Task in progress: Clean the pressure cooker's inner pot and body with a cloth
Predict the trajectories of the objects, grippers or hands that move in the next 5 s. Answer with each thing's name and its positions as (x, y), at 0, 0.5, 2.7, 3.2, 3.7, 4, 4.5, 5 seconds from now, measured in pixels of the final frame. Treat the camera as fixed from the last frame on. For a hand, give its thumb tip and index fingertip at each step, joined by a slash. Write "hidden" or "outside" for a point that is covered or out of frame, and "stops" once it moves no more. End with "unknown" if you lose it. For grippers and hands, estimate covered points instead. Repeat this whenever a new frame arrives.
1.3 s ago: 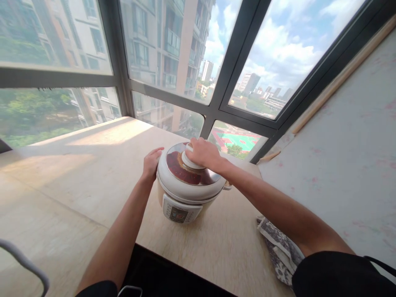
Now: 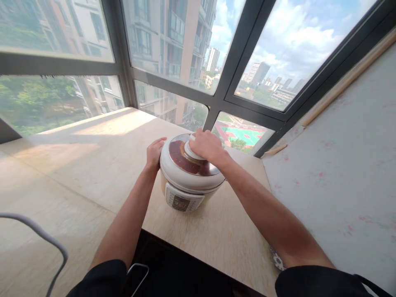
white and gold pressure cooker body: (189, 194) (189, 194) (189, 194) (189, 194) (190, 194) (197, 198) (240, 221) (266, 233)
white and maroon pressure cooker lid: (194, 159) (195, 159) (192, 154) (192, 154) (195, 159) (200, 164) (249, 184) (276, 196)
gray patterned cloth: (277, 259) (277, 259) (290, 251) (286, 241) stops
right hand: (192, 139)/(197, 136) (191, 145)/(193, 141) (272, 233)/(272, 220) (243, 179)/(236, 175) (236, 164)/(227, 161) (242, 167)/(235, 165) (293, 192)/(284, 188) (326, 208)/(318, 207)

